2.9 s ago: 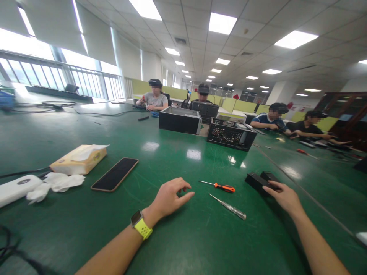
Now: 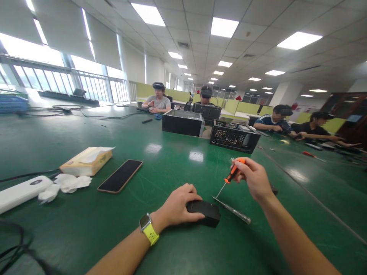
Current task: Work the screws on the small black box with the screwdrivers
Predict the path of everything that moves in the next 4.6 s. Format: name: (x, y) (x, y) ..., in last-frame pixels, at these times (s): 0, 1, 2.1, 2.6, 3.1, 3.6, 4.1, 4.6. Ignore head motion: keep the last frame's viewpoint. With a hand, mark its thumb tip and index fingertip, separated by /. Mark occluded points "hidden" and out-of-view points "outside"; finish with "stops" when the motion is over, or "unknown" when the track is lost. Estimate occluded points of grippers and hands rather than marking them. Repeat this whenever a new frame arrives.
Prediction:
orange and black screwdriver: (231, 176) (228, 186) (232, 191) (231, 189) (235, 192) (232, 191) (234, 191) (237, 192)
right hand: (236, 161)/(234, 163) (227, 178)/(227, 163) (234, 185)/(230, 181) (237, 186)/(230, 178) (238, 185)/(233, 178) (235, 186)/(231, 177) (235, 185)/(229, 174) (233, 184)/(227, 173)

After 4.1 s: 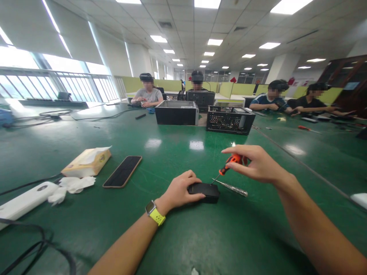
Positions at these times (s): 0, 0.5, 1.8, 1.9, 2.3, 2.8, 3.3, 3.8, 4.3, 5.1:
orange and black screwdriver: (225, 169) (227, 170) (226, 168) (223, 166) (220, 174) (218, 174) stops
right hand: (229, 164)/(223, 155) (227, 163)/(221, 155) (225, 165)/(231, 163) (225, 163)/(229, 162) (221, 169)/(224, 168) (220, 170)/(222, 167) (222, 170)/(215, 160) (221, 172)/(213, 161) stops

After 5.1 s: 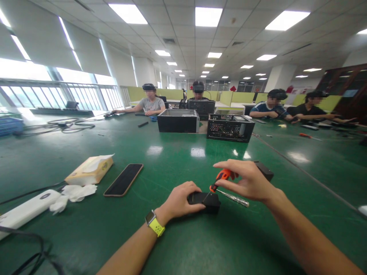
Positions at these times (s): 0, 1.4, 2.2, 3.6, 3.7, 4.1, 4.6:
orange and black screwdriver: (216, 186) (217, 188) (216, 188) (215, 190) (217, 192) (218, 176) (225, 176)
right hand: (219, 183)/(214, 169) (218, 187)/(213, 171) (219, 187)/(212, 170) (221, 189)/(213, 177) (219, 190)/(214, 177) (223, 172)/(223, 165) (229, 175)/(230, 174)

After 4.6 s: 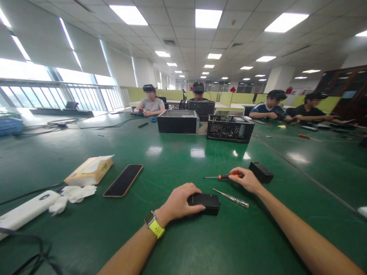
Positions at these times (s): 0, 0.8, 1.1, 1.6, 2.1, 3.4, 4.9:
small black box: (204, 203) (203, 204) (204, 204) (203, 205) (203, 204) (204, 202) (290, 182)
clear tester screwdriver: (233, 199) (235, 203) (234, 208) (233, 207) (234, 204) (237, 203) (237, 203)
left hand: (205, 210)/(202, 196) (204, 211)/(202, 197) (204, 210)/(202, 197) (204, 210)/(202, 197) (205, 211)/(202, 197) (207, 211)/(206, 194) (196, 189)/(197, 186)
right hand: (229, 177)/(230, 175) (241, 208)/(240, 206) (241, 213)/(238, 209) (240, 209)/(239, 209) (237, 205)/(238, 209) (211, 217)/(207, 188) (286, 174)/(295, 178)

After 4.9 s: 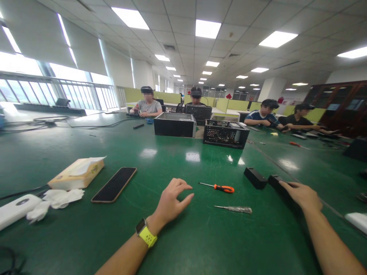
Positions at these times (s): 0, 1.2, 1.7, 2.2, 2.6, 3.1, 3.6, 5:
small black box: (255, 178) (200, 212) stops
orange and black screwdriver: (220, 188) (221, 189) (239, 177) (214, 175) (212, 178) (213, 179) (213, 179) (222, 184)
left hand: (192, 195)/(193, 191) (201, 223)/(197, 205) (202, 221)/(198, 205) stops
right hand: (280, 180)/(288, 185) (227, 188)/(227, 186) (240, 168)/(236, 168) (216, 164)/(216, 159) (214, 168)/(213, 161) (215, 170)/(214, 162) (215, 170)/(214, 162) (226, 176)/(221, 172)

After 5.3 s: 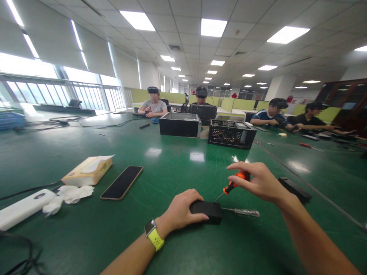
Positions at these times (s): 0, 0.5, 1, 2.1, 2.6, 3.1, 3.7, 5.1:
left hand: (210, 220)/(204, 205) (209, 220)/(203, 205) (209, 220)/(204, 205) (209, 220)/(203, 205) (209, 220)/(204, 205) (209, 219)/(204, 205) (209, 220)/(203, 205) (181, 184)/(178, 178)

